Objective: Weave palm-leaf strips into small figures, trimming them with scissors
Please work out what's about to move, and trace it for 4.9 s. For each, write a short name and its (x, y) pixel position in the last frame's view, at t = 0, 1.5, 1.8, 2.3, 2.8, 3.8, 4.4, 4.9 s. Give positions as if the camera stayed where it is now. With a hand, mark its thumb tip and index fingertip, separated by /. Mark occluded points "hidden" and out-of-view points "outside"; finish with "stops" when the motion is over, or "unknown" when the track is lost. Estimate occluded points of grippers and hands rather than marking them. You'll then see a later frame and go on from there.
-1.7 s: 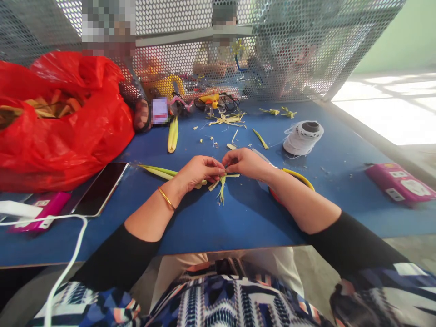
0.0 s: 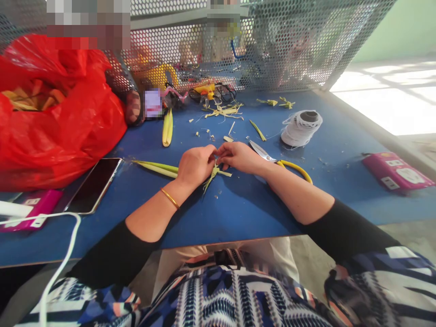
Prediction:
left hand: (213, 160)/(217, 156) (208, 158)/(209, 161) (206, 157)/(208, 161) (209, 147)/(209, 151) (212, 148)/(212, 151) (217, 157)/(216, 161) (217, 159)/(218, 165) (220, 157)/(221, 166)
right hand: (221, 162)/(216, 159) (234, 166)/(230, 169) (217, 164)/(218, 165) (217, 159)/(220, 159) (216, 157)/(221, 158) (219, 158)/(220, 160) (213, 155)/(220, 159) (219, 148)/(213, 143)

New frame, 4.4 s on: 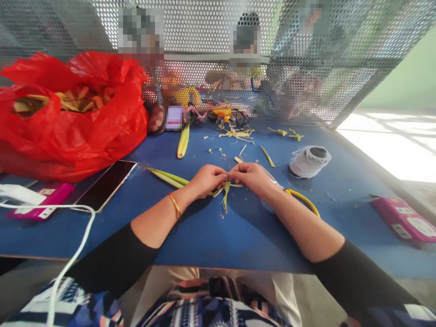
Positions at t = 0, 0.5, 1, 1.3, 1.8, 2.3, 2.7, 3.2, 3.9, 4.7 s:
left hand: (227, 178)/(228, 184) (230, 177)/(230, 185) (228, 177)/(231, 182) (229, 176)/(230, 181) (233, 178)/(229, 176) (236, 180)/(227, 176) (229, 180)/(229, 180) (224, 177)/(228, 177) (225, 173)/(225, 175) (226, 171)/(225, 175)
right hand: (225, 174)/(230, 179) (232, 168)/(226, 163) (229, 170)/(228, 176) (231, 174)/(233, 178) (230, 180)/(233, 184) (230, 180)/(234, 185) (233, 180)/(221, 174) (232, 179)/(224, 175) (230, 176)/(223, 174) (231, 175)/(229, 175)

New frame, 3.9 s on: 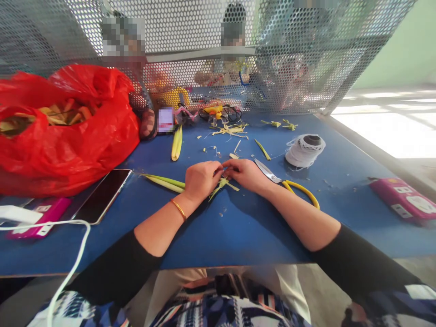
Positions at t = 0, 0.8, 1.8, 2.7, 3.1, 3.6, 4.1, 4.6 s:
left hand: (220, 171)/(221, 173) (221, 169)/(220, 174) (224, 169)/(222, 173) (224, 168)/(222, 172) (222, 168)/(224, 171) (209, 169)/(209, 176) (214, 164)/(209, 170) (218, 168)/(214, 173)
right hand: (226, 174)/(219, 172) (226, 173)/(224, 173) (225, 172)/(227, 174) (224, 171)/(227, 174) (228, 170)/(231, 173) (233, 173)/(236, 174) (221, 168)/(228, 171) (218, 172)/(227, 175)

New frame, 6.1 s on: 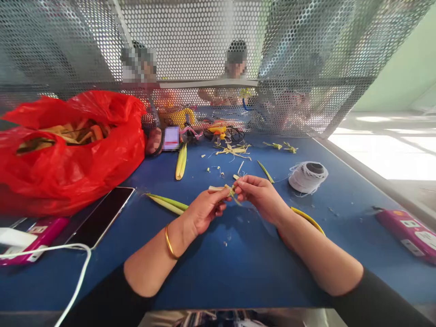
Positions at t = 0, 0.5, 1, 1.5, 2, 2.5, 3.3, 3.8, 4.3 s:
small woven palm-leaf figure: (229, 191) (228, 196) (218, 193) (212, 187) (205, 180) (206, 177) (213, 182) stops
scissors with red and yellow handles: (294, 213) (294, 213) (294, 213) (284, 218) (239, 227) (228, 217) (233, 215) stops
left hand: (236, 191)/(233, 196) (234, 194)/(232, 200) (227, 192)/(225, 196) (219, 184)/(219, 189) (214, 177)/(213, 182) (214, 175)/(213, 181) (217, 179)/(217, 184) (214, 180)/(212, 184) (217, 181)/(211, 185)
right hand: (236, 182)/(236, 187) (238, 179)/(238, 184) (264, 181)/(265, 180) (304, 236)/(289, 213) (245, 239)/(242, 211) (230, 218)/(228, 205) (233, 215)/(230, 205) (232, 219)/(230, 208) (232, 215)/(227, 210)

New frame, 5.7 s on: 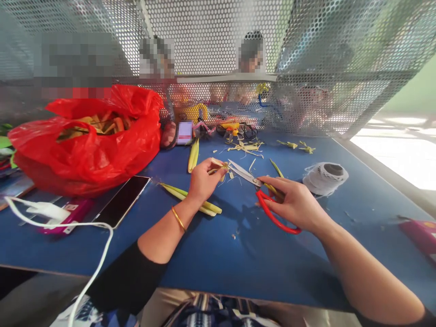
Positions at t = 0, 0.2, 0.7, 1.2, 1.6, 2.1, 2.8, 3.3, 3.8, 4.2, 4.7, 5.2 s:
scissors with red and yellow handles: (262, 188) (261, 190) (261, 191) (259, 191) (258, 192) (258, 191) (257, 193) (257, 194) (268, 184) (261, 188) (256, 194) (257, 196)
left hand: (228, 170)/(225, 168) (228, 172)/(225, 170) (226, 172)/(224, 171) (225, 172)/(222, 168) (223, 172)/(221, 169) (223, 174)/(222, 171) (222, 173)/(223, 172) (223, 174)/(222, 172) (224, 168)/(223, 166) (219, 165)/(218, 163) (215, 164)/(212, 162) (221, 164)/(218, 160)
right hand: (256, 200)/(254, 182) (255, 202)/(253, 184) (255, 201)/(253, 185) (253, 202)/(251, 187) (254, 202)/(251, 188) (256, 201)/(252, 188) (256, 201)/(252, 194) (257, 202)/(252, 195) (256, 195)/(258, 177) (249, 199)/(252, 185) (248, 203)/(244, 196) (251, 200)/(247, 202)

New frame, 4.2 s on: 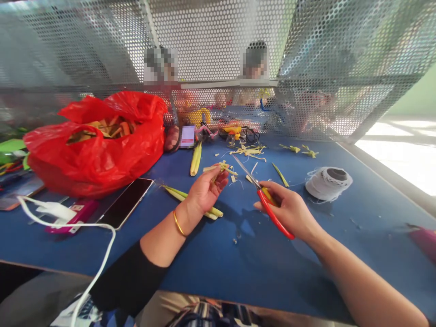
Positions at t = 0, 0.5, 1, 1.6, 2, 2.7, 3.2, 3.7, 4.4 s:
small woven palm-leaf figure: (223, 167) (218, 168) (220, 169) (222, 171) (223, 171) (221, 168) (232, 176) (251, 203) (252, 195)
scissors with red and yellow handles: (262, 192) (257, 198) (257, 200) (257, 200) (257, 201) (261, 196) (279, 181) (267, 190) (275, 188)
left hand: (220, 168)/(219, 166) (216, 167)/(214, 165) (222, 167)/(219, 164) (223, 170)/(220, 166) (223, 171)/(221, 168) (220, 167)/(216, 164) (234, 176)/(228, 174) (259, 201)/(248, 198) (256, 194)/(250, 192)
right hand: (250, 203)/(253, 188) (248, 206)/(245, 199) (251, 204)/(248, 205) (255, 201)/(257, 215) (252, 201)/(257, 216) (252, 204)/(248, 199) (259, 192)/(265, 179) (250, 203)/(255, 189) (255, 193)/(263, 184)

